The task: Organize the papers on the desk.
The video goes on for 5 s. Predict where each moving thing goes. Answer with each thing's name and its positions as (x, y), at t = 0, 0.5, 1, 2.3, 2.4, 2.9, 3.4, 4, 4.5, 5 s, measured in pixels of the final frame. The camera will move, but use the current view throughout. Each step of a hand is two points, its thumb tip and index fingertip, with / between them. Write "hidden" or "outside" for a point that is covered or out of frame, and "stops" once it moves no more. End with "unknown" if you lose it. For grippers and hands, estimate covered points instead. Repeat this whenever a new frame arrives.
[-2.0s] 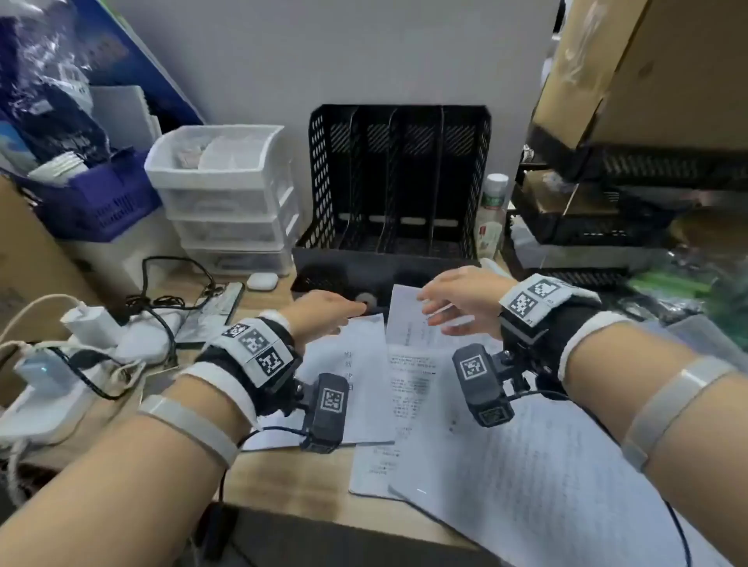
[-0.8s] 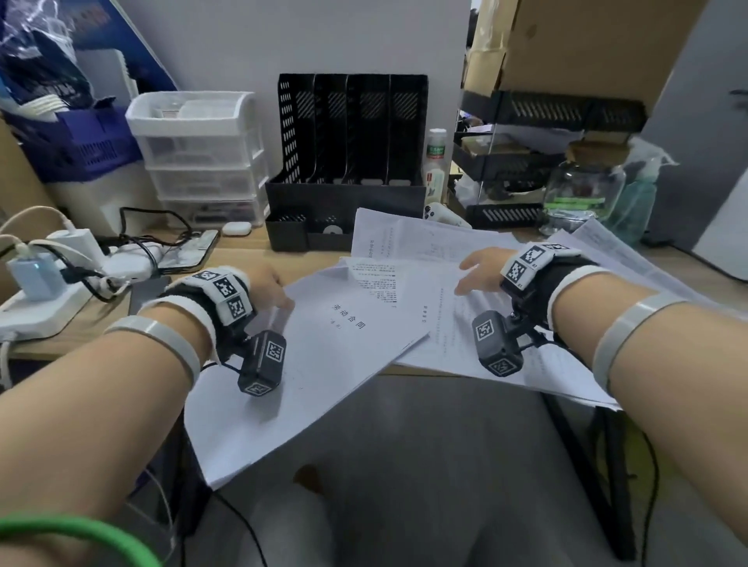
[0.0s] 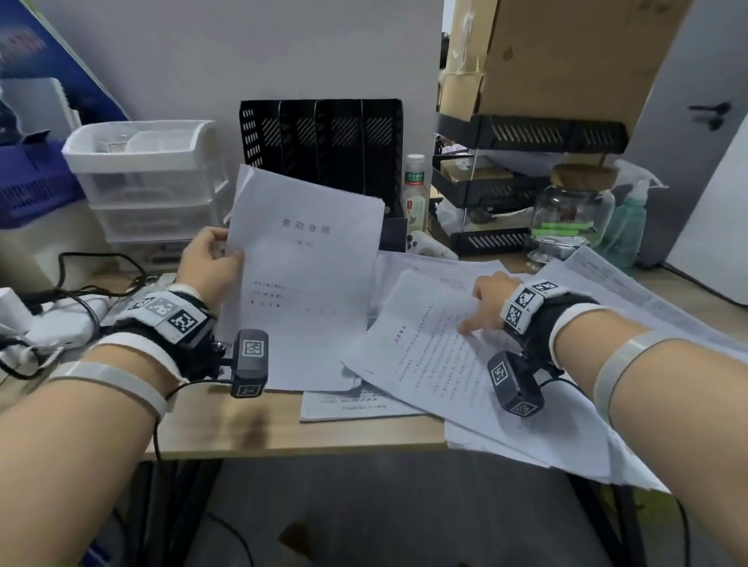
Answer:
contract booklet with title cover: (302, 281) (119, 160) (178, 213) (358, 229) (350, 233) (329, 224) (29, 180) (195, 184) (270, 334) (269, 334)
printed text document: (462, 362) (358, 293) (218, 381) (170, 429) stops
exam paper with pictures: hidden hidden (553, 324) (538, 315) (585, 281) (600, 126) (248, 309) (289, 379) stops
densely printed multi-column sheet: (351, 403) (351, 403) (351, 403) (351, 403) (351, 403) (351, 403) (351, 403) (419, 374) (443, 347) (489, 321)
left hand: (239, 253)/(241, 241) (40, 201)/(17, 182) (101, 243)/(86, 218) (298, 248)/(294, 229) (287, 248)/(282, 229) (270, 236)/(264, 217) outside (134, 218)/(119, 199) (199, 318)/(211, 306) (202, 324)/(214, 312)
right hand: (452, 331)/(474, 306) (429, 251)/(426, 235) (312, 308)/(309, 306) (625, 348)/(605, 342) (666, 310)/(643, 300) (651, 158)/(635, 145) (268, 354)/(266, 351) (428, 386)/(442, 347) (514, 319)/(513, 318) (550, 287)/(568, 260)

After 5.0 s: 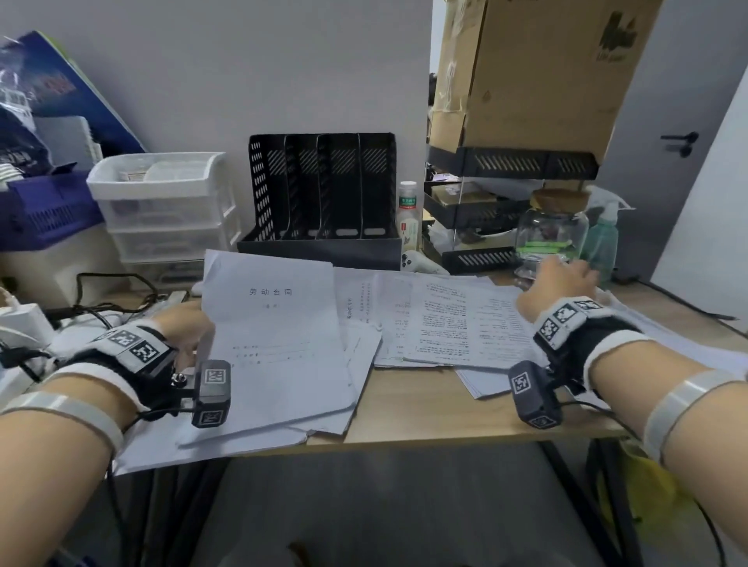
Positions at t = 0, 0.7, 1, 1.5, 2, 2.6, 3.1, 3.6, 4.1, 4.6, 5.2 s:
contract booklet with title cover: (275, 345) (261, 322) (261, 305) (301, 273) (318, 277) (297, 248) (362, 230) (383, 242) (403, 205) (437, 224) (447, 232)
densely printed multi-column sheet: (473, 324) (463, 349) stops
notice sheet with short text: (374, 298) (333, 260) (326, 200) (379, 155) (386, 199) (366, 224) (389, 165) (359, 210) (407, 178) (472, 207) (493, 220)
plain white document: (684, 345) (684, 345) (684, 345) (684, 345) (684, 345) (684, 345) (684, 345) (684, 345) (684, 345) (684, 345) (647, 308)
left hand: (214, 335)/(224, 325) (200, 314)/(217, 298) (202, 291)/(210, 277) (238, 276)/(250, 255) (266, 269)/(277, 253) (235, 238)/(244, 228) (296, 211)/(296, 204) (340, 237)/(338, 223) (363, 215)/(365, 206) (407, 229)/(405, 222) (418, 237)/(414, 231)
right hand: (530, 297)/(546, 273) (367, 272)/(361, 275) (397, 180)/(392, 183) (478, 100)/(472, 97) (489, 151)/(480, 147) (453, 198)/(448, 194) (433, 165)/(421, 176) (434, 244)/(424, 227) (480, 301)/(484, 294) (567, 342)/(566, 321) (711, 368)/(720, 379)

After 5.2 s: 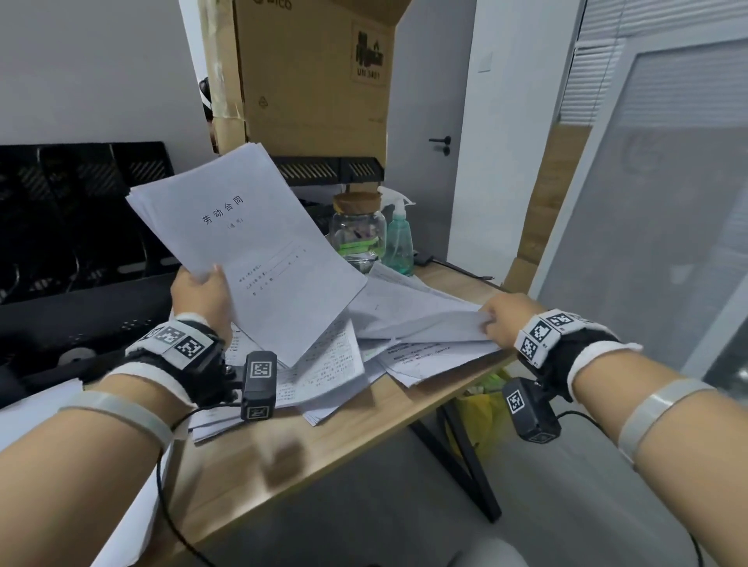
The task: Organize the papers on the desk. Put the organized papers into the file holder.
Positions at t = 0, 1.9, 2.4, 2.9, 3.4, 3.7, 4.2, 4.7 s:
contract booklet with title cover: (251, 251) (289, 351) (298, 360) (290, 226) (289, 263) (284, 261) (134, 223) outside
notice sheet with short text: (251, 251) (291, 353) (299, 362) (288, 228) (290, 263) (284, 259) (137, 224) outside
plain white document: (415, 310) (316, 412) (325, 426) (253, 228) (247, 255) (242, 247) (51, 210) outside
left hand: (215, 263)/(211, 257) (238, 367)/(238, 370) (254, 367)/(256, 355) (220, 241)/(161, 167) (242, 269)/(217, 259) (240, 268)/(245, 272) (89, 242)/(101, 249) outside
right hand: (483, 325)/(490, 331) (370, 327)/(377, 328) (375, 349)/(386, 338) (351, 225)/(343, 201) (335, 268)/(352, 242) (339, 264)/(335, 245) (255, 277)/(238, 257) (50, 207)/(46, 201)

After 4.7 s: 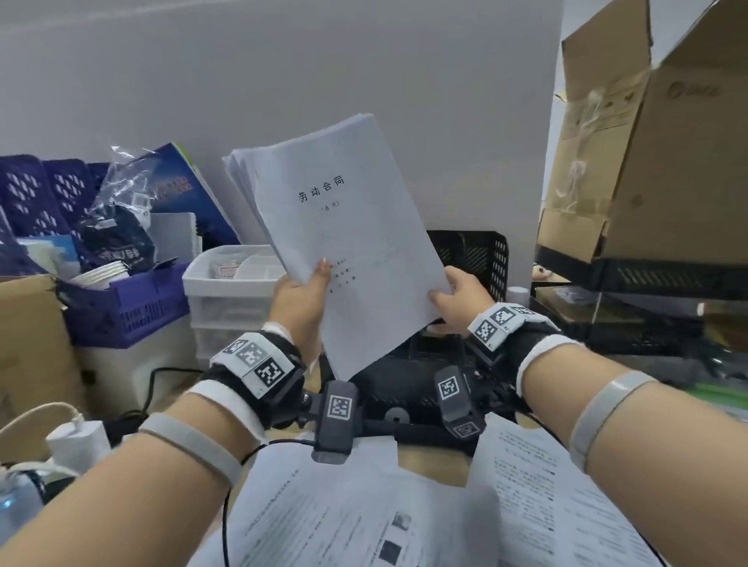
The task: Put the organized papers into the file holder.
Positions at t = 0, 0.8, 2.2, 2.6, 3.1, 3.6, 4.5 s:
contract booklet with title cover: (345, 240) (309, 239) (359, 283) (346, 285) (351, 303) stops
printed text document: (381, 480) (381, 480) (381, 480) (381, 480) (381, 480) (381, 480) outside
exam paper with pictures: (362, 520) (362, 520) (362, 520) (362, 520) (376, 556) (447, 464) (479, 428)
notice sheet with short text: (342, 240) (308, 240) hidden hidden hidden hidden hidden
plain white document: (339, 242) (305, 240) hidden hidden hidden hidden hidden
left hand: (335, 251)/(320, 268) (295, 259)/(302, 257) (350, 301)/(350, 307) (347, 317)/(326, 317) (332, 506)/(325, 459) (333, 520)/(317, 455) (326, 520)/(299, 470)
right hand: (429, 293)/(425, 286) (352, 303)/(357, 282) (369, 321)/(364, 315) (379, 355)/(371, 366) (397, 532)/(417, 495) (528, 503)/(509, 483) (562, 498)/(552, 484)

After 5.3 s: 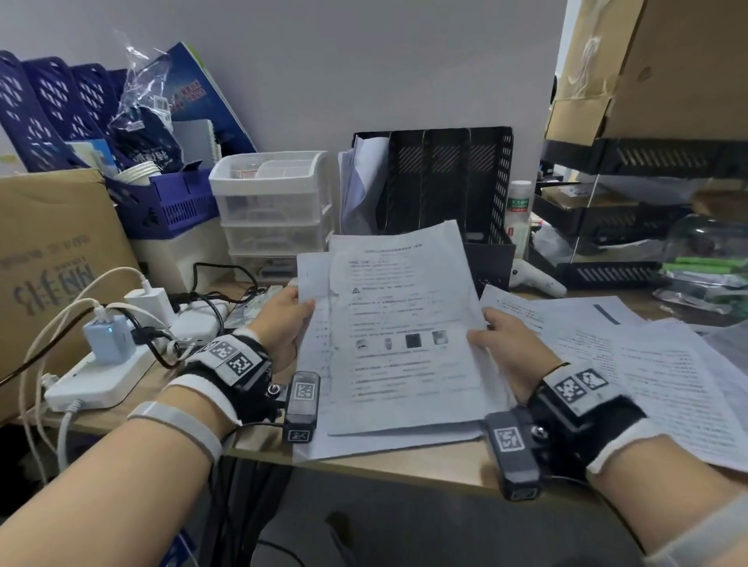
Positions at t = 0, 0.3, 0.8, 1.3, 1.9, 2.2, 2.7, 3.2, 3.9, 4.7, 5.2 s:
contract booklet with title cover: (363, 189) (363, 189) (363, 189) (363, 189) (363, 189) (363, 189) (363, 189) (363, 189) (363, 189) (361, 169) (355, 172)
printed text document: (318, 357) (373, 354) (398, 330) (520, 310) (549, 340) (544, 358) (574, 321) (565, 257) (464, 175) (442, 112) (410, 126)
exam paper with pictures: (403, 330) (374, 341) (395, 318) (521, 296) (550, 321) (545, 340) (574, 309) (565, 251) (469, 171) (441, 110) (412, 125)
left hand: (316, 301)/(324, 297) (307, 296)/(317, 291) (344, 306)/(348, 268) (469, 280)/(477, 271) (493, 313)/(511, 306) (490, 323)/(497, 319) (519, 293)/(533, 288) (526, 256)/(533, 250) (452, 165)/(461, 156) (377, 200)/(371, 172) (356, 180)/(333, 160)
right hand: (470, 339)/(457, 326) (433, 345)/(429, 329) (456, 340)/(446, 310) (649, 319)/(628, 309) (671, 418)/(673, 411) (730, 430)/(733, 401) outside (618, 273)/(611, 261) (450, 255)/(481, 198) (453, 170)/(445, 155) (415, 178)/(408, 145)

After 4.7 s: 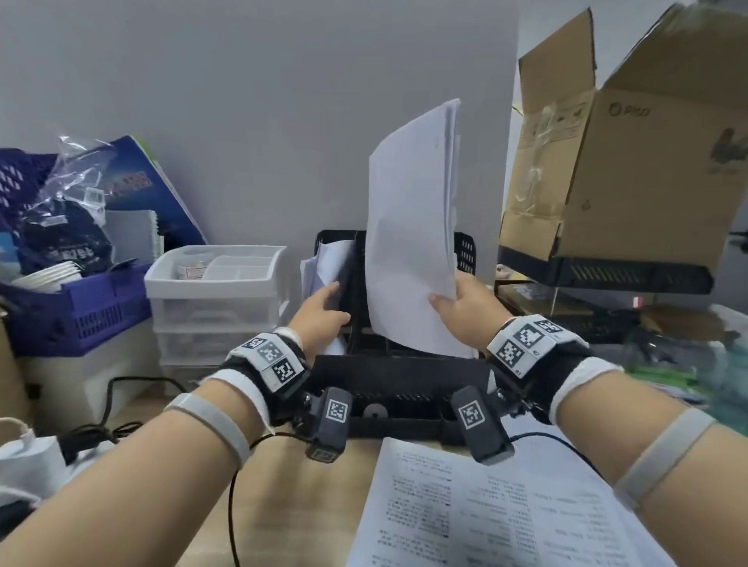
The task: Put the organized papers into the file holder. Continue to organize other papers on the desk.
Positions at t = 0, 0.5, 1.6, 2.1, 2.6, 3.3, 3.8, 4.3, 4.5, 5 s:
contract booklet with title cover: (327, 281) (319, 281) (319, 287) (333, 301) (341, 316) stops
printed text document: (415, 234) (380, 238) (364, 282) (365, 299) stops
exam paper with pictures: (415, 234) (382, 238) (366, 282) (368, 300) stops
densely printed multi-column sheet: (491, 514) (491, 514) (491, 514) (491, 514) (497, 541) (605, 381) (569, 481) (491, 506) (513, 469) (643, 407)
highlighted handwritten notes: hidden hidden hidden outside outside outside outside (527, 565) (549, 515) (703, 459)
left hand: (347, 317)/(338, 283) (321, 291)/(297, 270) (305, 287)/(304, 291) (347, 354)/(330, 359) (405, 494)/(389, 476) (463, 479)/(442, 435) (433, 514)/(417, 494) (455, 453)/(462, 445) (443, 386)/(439, 389) (639, 449)/(627, 431)
right hand: (430, 293)/(419, 274) (386, 292)/(378, 257) (348, 339)/(360, 330) (372, 353)/(391, 341) (526, 519)/(522, 468) (742, 430)/(713, 425) (668, 463)/(659, 474) (529, 447)/(516, 444) (574, 435)/(564, 408) outside

